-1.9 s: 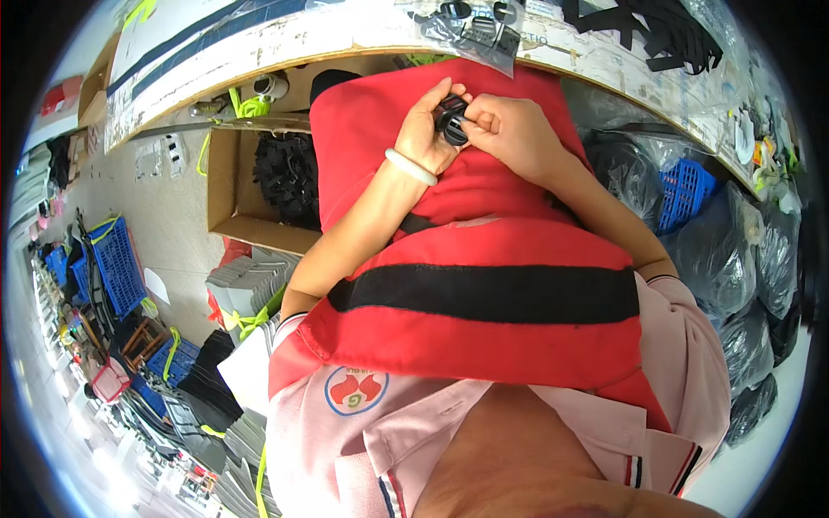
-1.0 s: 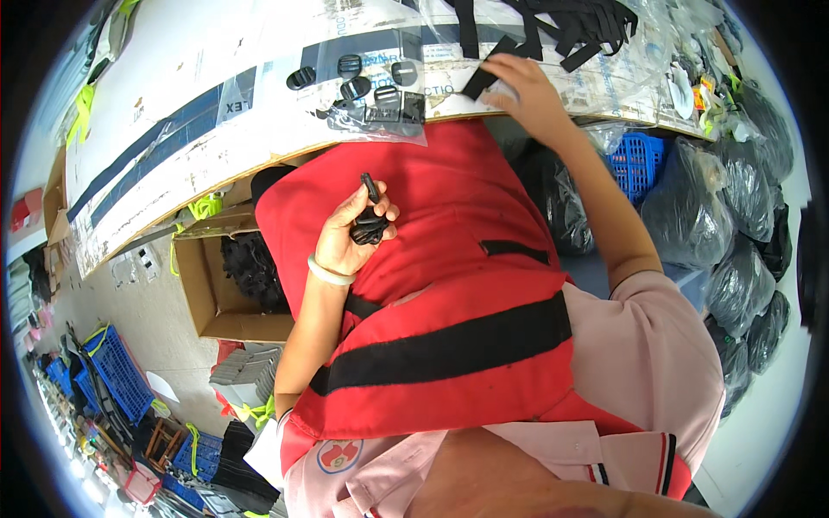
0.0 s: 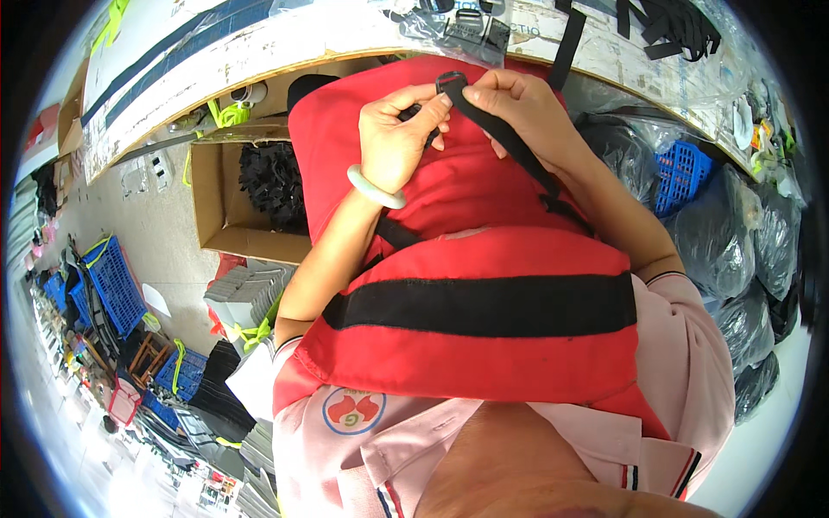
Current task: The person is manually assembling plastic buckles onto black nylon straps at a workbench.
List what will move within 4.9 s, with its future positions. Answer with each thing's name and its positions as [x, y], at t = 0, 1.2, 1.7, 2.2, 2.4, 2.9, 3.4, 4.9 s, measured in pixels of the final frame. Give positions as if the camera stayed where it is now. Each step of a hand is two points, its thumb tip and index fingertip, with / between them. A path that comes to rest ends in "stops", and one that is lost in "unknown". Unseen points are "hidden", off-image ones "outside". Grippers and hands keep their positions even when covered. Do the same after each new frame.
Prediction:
handful of black plastic buckles: [414, 117] [386, 132] [380, 141] [263, 220] [271, 241] [361, 197] [380, 175] [376, 150]
black plastic buckle: [451, 84] [424, 97] [432, 142] [306, 196] [327, 179] [384, 137] hidden hidden
black plastic buckle: hidden hidden hidden hidden hidden [384, 137] [389, 129] [396, 109]
black nylon strap: [508, 136] [440, 120] [429, 134] [295, 183] hidden hidden hidden hidden
black nylon strap: [566, 51] [566, 51] [566, 51] [566, 51] [566, 51] [566, 51] [562, 52] [446, 146]
left hand: [446, 100]/[452, 94] [420, 110]/[420, 96] [418, 148]/[424, 136] [286, 215]/[272, 188] [301, 229]/[247, 188] [370, 166]/[368, 128] [377, 131]/[387, 135] [396, 123]/[389, 107]
right hand: [471, 95]/[472, 109] [435, 102]/[441, 113] [438, 108]/[435, 107] [391, 158]/[378, 148] [375, 178]/[366, 172] [403, 137]/[398, 150] [572, 67]/[562, 49] [434, 107]/[423, 118]

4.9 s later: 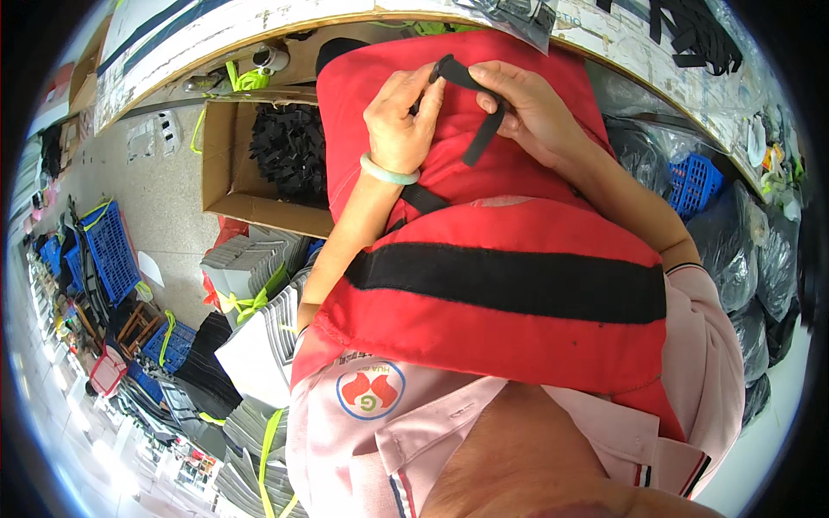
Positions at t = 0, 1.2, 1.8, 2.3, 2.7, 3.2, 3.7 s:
handful of black plastic buckles: [417, 106] [425, 113] [423, 116] [414, 134] [421, 132] [432, 150] [298, 165]
black plastic buckle: [443, 67] [431, 69] [441, 82] [457, 105] [438, 94] [459, 123] hidden
black nylon strap: [491, 110] [446, 89] [450, 103] [452, 120] [437, 93] [452, 106] hidden
left hand: [441, 83]/[436, 65] [429, 77]/[429, 68] [437, 91]/[435, 79] [447, 113]/[450, 101] [433, 100]/[432, 83] [449, 130]/[458, 117] [281, 177]/[276, 152]
right hand: [483, 70]/[469, 81] [452, 88]/[468, 104] [452, 92]/[472, 110] [466, 91]/[463, 103] [454, 109]/[459, 118] [466, 75]/[460, 75] [473, 100]/[456, 83]

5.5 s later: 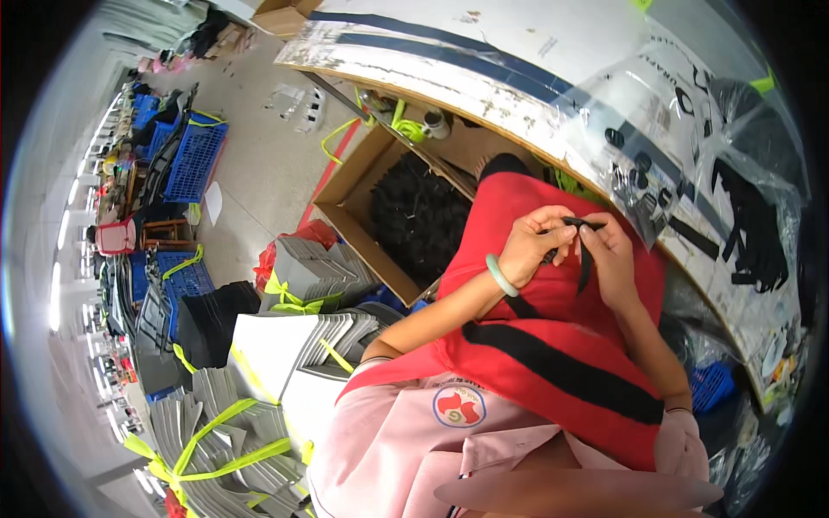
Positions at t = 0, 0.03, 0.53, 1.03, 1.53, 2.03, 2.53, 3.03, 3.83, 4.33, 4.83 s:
handful of black plastic buckles: [551, 251] [550, 250] [543, 238] [536, 226] [533, 233] [532, 237] [539, 241] [536, 251] [529, 233] [524, 239] [525, 247]
black plastic buckle: [571, 223] [570, 220] [576, 213] [566, 206] [567, 216] [564, 216] [569, 221] [563, 230] [570, 227] [562, 234] [565, 243]
black nylon strap: [586, 254] [585, 254] [576, 251] [586, 266] [596, 256] [590, 250] [591, 247] [575, 261] [568, 237] [558, 245] [559, 251]
left hand: [569, 229]/[574, 219] [570, 226]/[573, 213] [573, 221]/[579, 211] [560, 220]/[567, 215] [561, 229]/[565, 217] [557, 228]/[560, 215] [560, 233]/[565, 223] [555, 222]/[564, 229] [560, 230]/[566, 221] [556, 239]/[563, 230] [557, 246]/[563, 238]
right hand: [583, 234]/[579, 228] [584, 228]/[580, 224] [582, 222]/[570, 224] [581, 233]/[568, 246] [591, 217]/[577, 234] [587, 220]/[578, 208] [593, 216]/[583, 200] [577, 226]/[570, 216] [588, 224]/[575, 223] [579, 237]/[573, 242] [578, 235]/[569, 237]

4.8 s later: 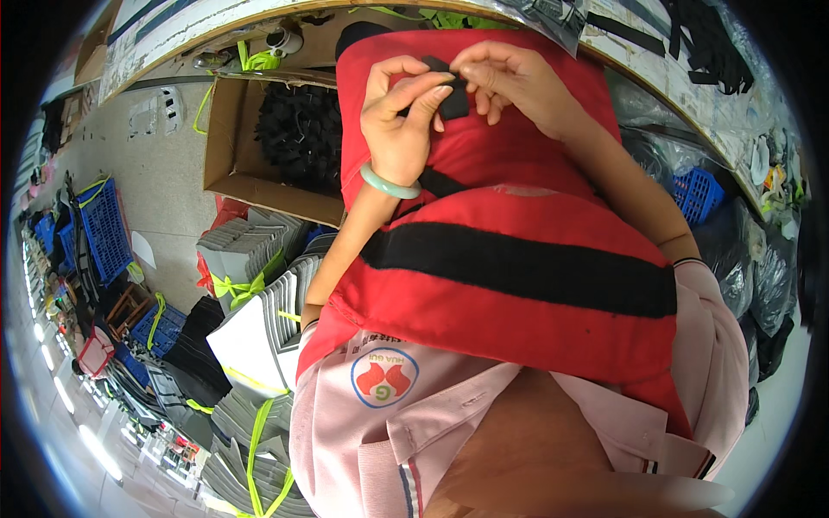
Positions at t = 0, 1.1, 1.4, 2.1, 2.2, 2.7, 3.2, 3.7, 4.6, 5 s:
handful of black plastic buckles: [404, 110] [414, 125] [415, 127] [410, 134] [408, 134] [408, 128] [406, 128] [258, 191] [440, 116] [432, 112]
black plastic buckle: [455, 83] [464, 99] [470, 109] [466, 116] [463, 115] [456, 110] [454, 108] hidden hidden hidden
black nylon strap: [452, 95] [458, 113] [464, 104] [464, 109] [461, 108] [454, 108] [452, 104] hidden hidden hidden
left hand: [446, 90]/[448, 77] [455, 105]/[457, 94] [459, 114]/[466, 102] [452, 119]/[458, 108] [450, 121]/[456, 110] [446, 120]/[450, 108] [444, 117]/[448, 106] [239, 170]/[245, 159] [448, 86]/[452, 87] [440, 84]/[441, 82]
right hand: [468, 66]/[459, 74] [470, 85]/[463, 94] [468, 73]/[466, 82] [474, 101]/[450, 84] [471, 94]/[453, 76] [464, 92]/[454, 79] [456, 85]/[458, 84] [498, 57]/[490, 49] [610, 31]/[608, 22] [631, 12]/[632, 15]

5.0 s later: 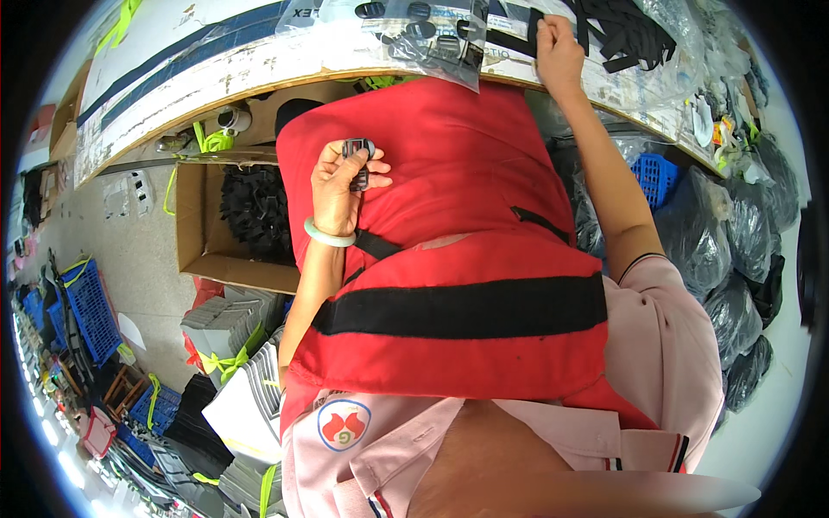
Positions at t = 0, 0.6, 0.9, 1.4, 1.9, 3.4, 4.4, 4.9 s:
handful of black plastic buckles: [359, 179] [362, 160] [361, 161] [351, 165] hidden hidden hidden hidden
black plastic buckle: [359, 149] [381, 132] [380, 129] [376, 133] [366, 124] [352, 198] hidden hidden
black plastic buckle: hidden hidden hidden hidden hidden hidden [374, 150] [352, 129]
black nylon strap: [535, 28] [445, 152] [435, 161] [424, 159] [386, 130] [357, 174] hidden hidden
left hand: [361, 151]/[362, 149] [389, 144]/[390, 138] [389, 148]/[388, 141] [380, 153]/[380, 139] [362, 132]/[368, 123] [340, 206]/[346, 196] [381, 156]/[377, 152] [355, 135]/[352, 124]
right hand: [534, 26]/[537, 28] [410, 121]/[408, 124] [395, 129]/[397, 140] [390, 120]/[378, 125] [389, 119]/[389, 120] [384, 144]/[382, 136] [396, 139]/[385, 125] [380, 126]/[380, 132]

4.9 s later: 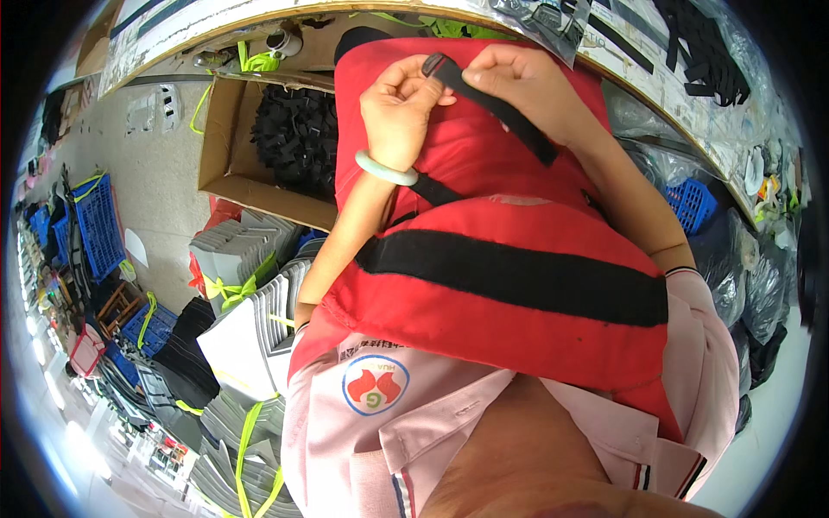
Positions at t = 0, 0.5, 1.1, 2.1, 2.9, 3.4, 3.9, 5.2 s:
black plastic buckle: [435, 66] [442, 68] [444, 77] [465, 89] [401, 155] hidden hidden hidden
black nylon strap: [503, 111] [492, 107] [493, 106] [459, 88] [405, 135] hidden hidden hidden
black nylon strap: [620, 43] [620, 43] [620, 43] [620, 43] [620, 43] [620, 43] [620, 43] [601, 31]
clear plastic bag of buckles: [541, 22] [541, 22] [541, 22] [541, 22] [541, 22] outside outside outside
handful of black plastic buckles: hidden hidden hidden hidden hidden [513, 2] [513, 2] [503, 44]
left hand: [438, 74]/[436, 61] [446, 87]/[407, 35] [424, 81]/[436, 72] [454, 101]/[456, 85] [387, 167]/[396, 156] [457, 29]/outside outside [536, 35]/[527, 46]
right hand: [473, 70]/[468, 77] [468, 71]/[457, 66] [465, 71]/[447, 72] [476, 68]/[473, 86] [443, 114]/[435, 110] [557, 53]/[561, 27] [564, 36]/[555, 13] [606, 41]/[615, 42]

